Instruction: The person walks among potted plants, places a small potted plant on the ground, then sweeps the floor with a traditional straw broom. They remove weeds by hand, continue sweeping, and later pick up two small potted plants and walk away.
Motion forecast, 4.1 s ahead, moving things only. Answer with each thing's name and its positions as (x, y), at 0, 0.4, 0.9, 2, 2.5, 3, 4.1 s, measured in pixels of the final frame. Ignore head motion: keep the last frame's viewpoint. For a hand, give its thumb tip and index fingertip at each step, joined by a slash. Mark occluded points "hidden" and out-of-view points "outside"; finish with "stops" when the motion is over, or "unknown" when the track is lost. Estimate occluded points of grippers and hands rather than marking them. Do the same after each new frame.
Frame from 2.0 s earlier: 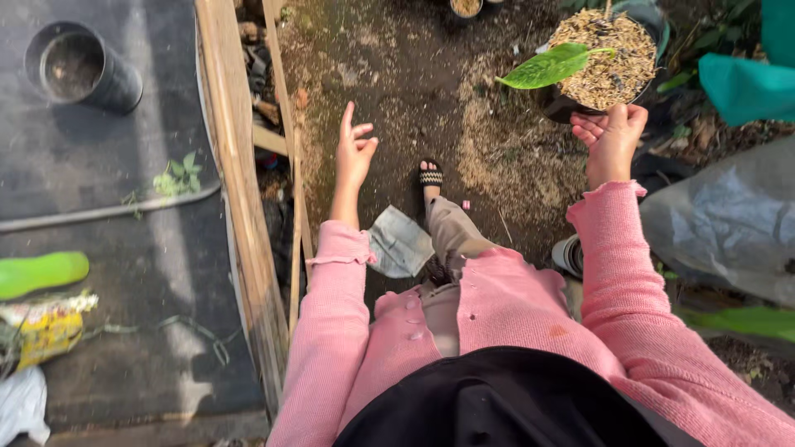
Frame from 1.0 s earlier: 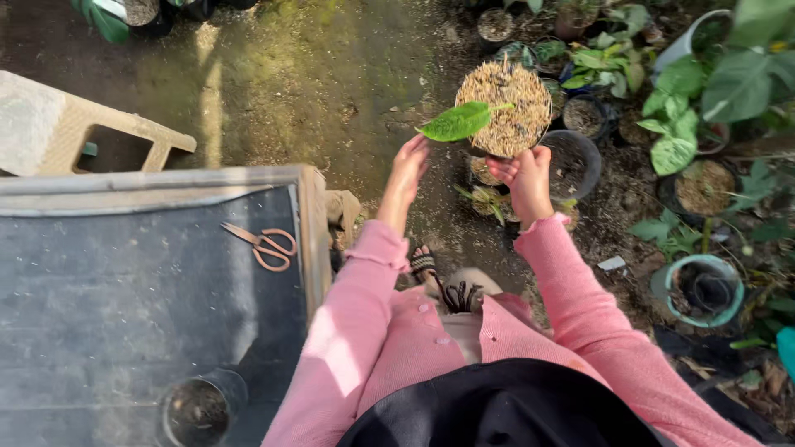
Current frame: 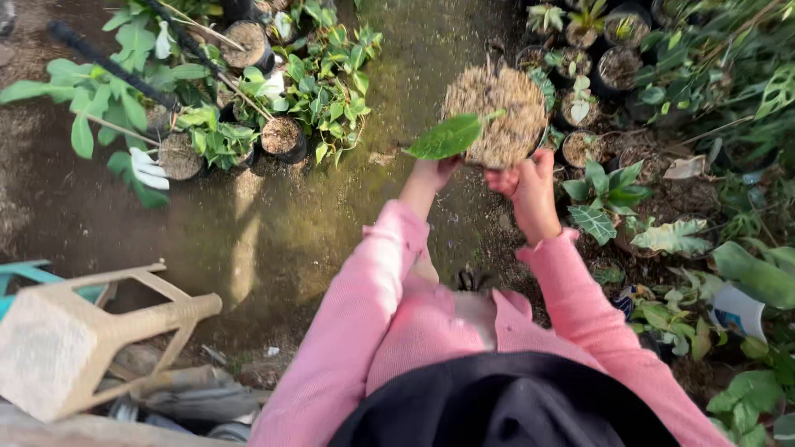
small black pot with single-leaf plant: (494, 117) outside outside outside outside outside outside
left hand: (446, 129)/(456, 125) outside outside outside outside outside outside
right hand: (519, 162)/(529, 152) (487, 6)/(494, 1) outside outside outside outside outside

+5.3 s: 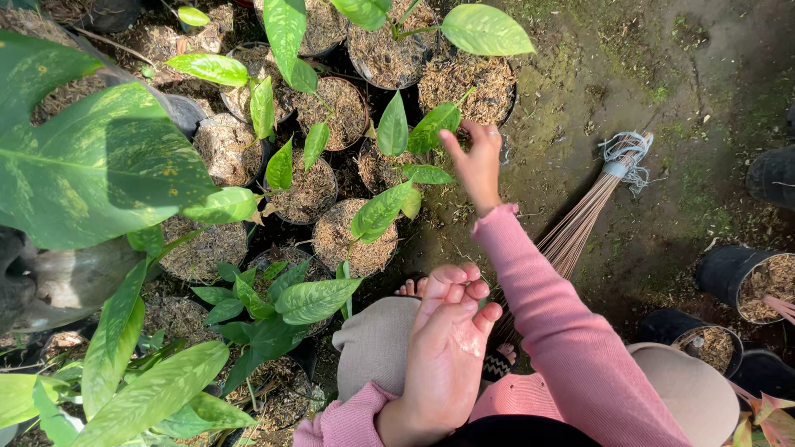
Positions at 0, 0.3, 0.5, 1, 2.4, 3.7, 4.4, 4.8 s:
straw broom tied with blue string: (571, 233) (571, 233) (571, 233) (571, 233) (572, 242) (697, 225) (679, 77) (638, 25)
left hand: (468, 307)/(460, 280) (472, 310)/(462, 284) (477, 315)/(469, 289) (478, 320)/(471, 294) (459, 262)/(453, 239) (721, 332)/(717, 357) outside outside
right hand: (444, 133)/(463, 122) (466, 106)/(451, 108) (458, 124)/(462, 126) (412, 162)/(402, 156) (594, 200)/(600, 190) outside/(703, 407) outside outside

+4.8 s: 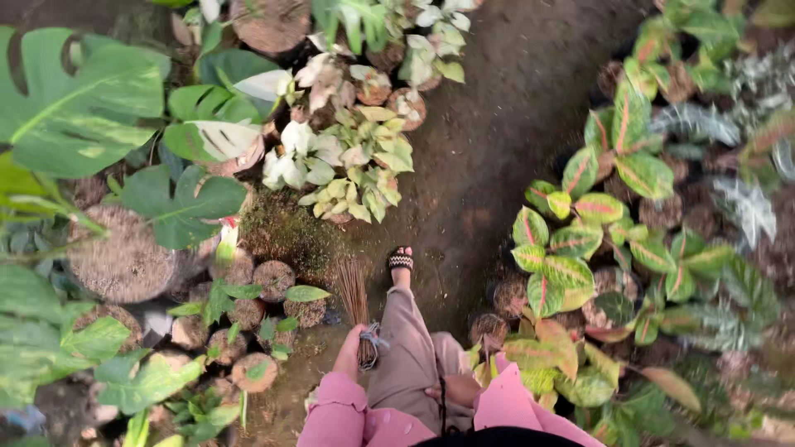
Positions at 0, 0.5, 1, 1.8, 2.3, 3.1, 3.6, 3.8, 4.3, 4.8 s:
straw broom tied with blue string: (356, 310) (370, 291) (423, 306) (362, 427) (351, 376) (359, 386) stops
left hand: (374, 311)/(381, 317) (399, 296)/(409, 300) (469, 304)/(461, 304) (403, 345)/(408, 373) (374, 328)/(377, 351) (379, 333)/(389, 351) stops
right hand: (417, 391)/(426, 385) (479, 300)/(471, 294) (535, 290)/(547, 269) (511, 251)/(512, 242) (302, 216)/(296, 220) (236, 207)/(234, 205) (253, 200)/(249, 201) (259, 213)/(248, 208) (247, 203)/(246, 203) (262, 212)/(256, 216)

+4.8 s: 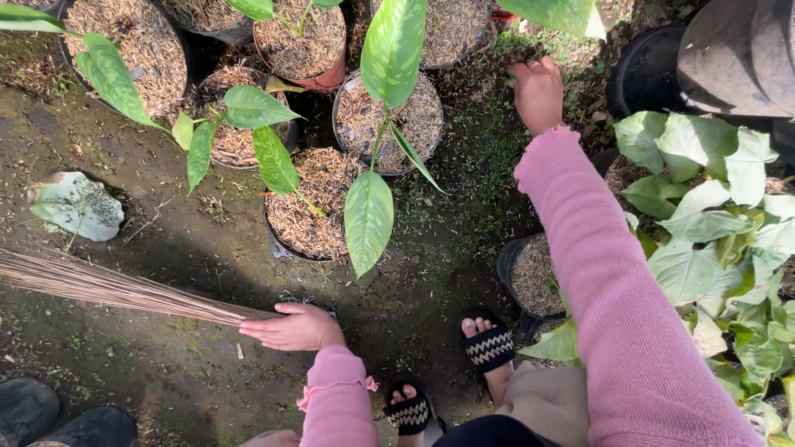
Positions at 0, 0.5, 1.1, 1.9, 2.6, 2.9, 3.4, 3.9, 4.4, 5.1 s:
right hand: (512, 75)/(507, 62) (533, 67)/(530, 66) (527, 66)/(524, 65) (548, 76)/(551, 74) (551, 61)/(555, 54) (530, 78)/(535, 71) (536, 117)/(538, 117) (544, 102)/(539, 103) (537, 117)/(542, 118) (568, 144)/(572, 145)

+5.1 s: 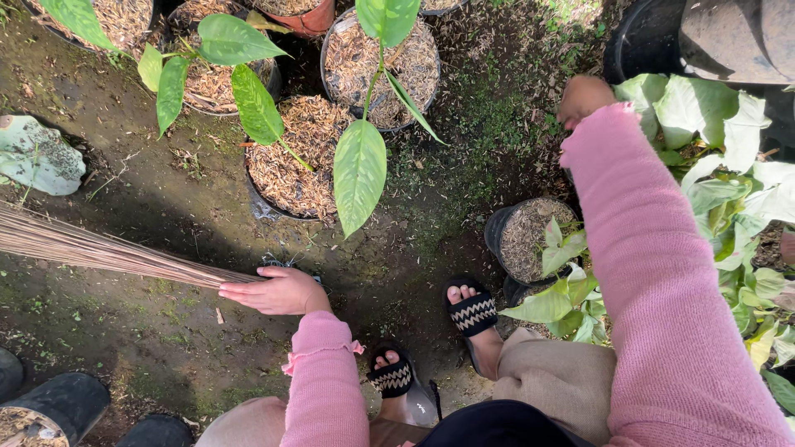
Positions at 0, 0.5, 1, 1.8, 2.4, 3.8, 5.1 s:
straw broom tied with blue string: (137, 258) (138, 259) (141, 259) (145, 260) (148, 260) (153, 258) (136, 259)
right hand: (560, 116)/(563, 118) (554, 128)/(558, 129) (528, 149)/(539, 151) (534, 156)/(539, 158) (450, 185)/(453, 182) (477, 121)/(474, 121) outside

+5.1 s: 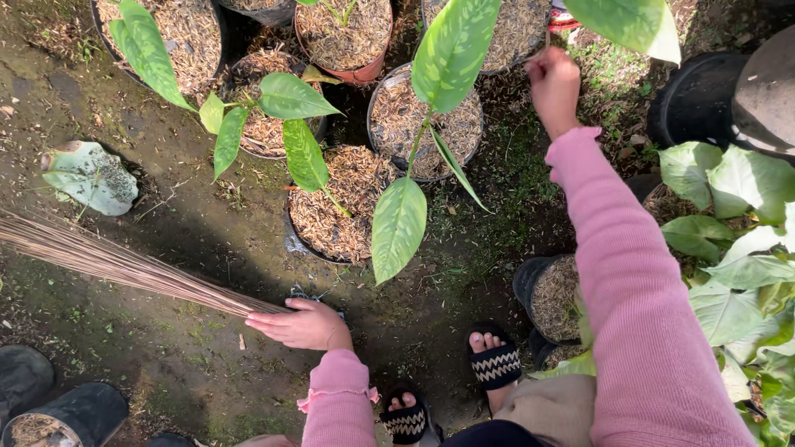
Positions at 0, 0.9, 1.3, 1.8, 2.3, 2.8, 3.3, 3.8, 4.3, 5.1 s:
right hand: (529, 47)/(533, 50) (523, 61)/(521, 62) (510, 87)/(508, 84) (611, 26)/(612, 24) (600, 53)/(602, 51) (635, 56)/(633, 51) (638, 66)/(641, 62) (598, 59)/(602, 52) (576, 92)/(572, 83) (641, 11)/outside

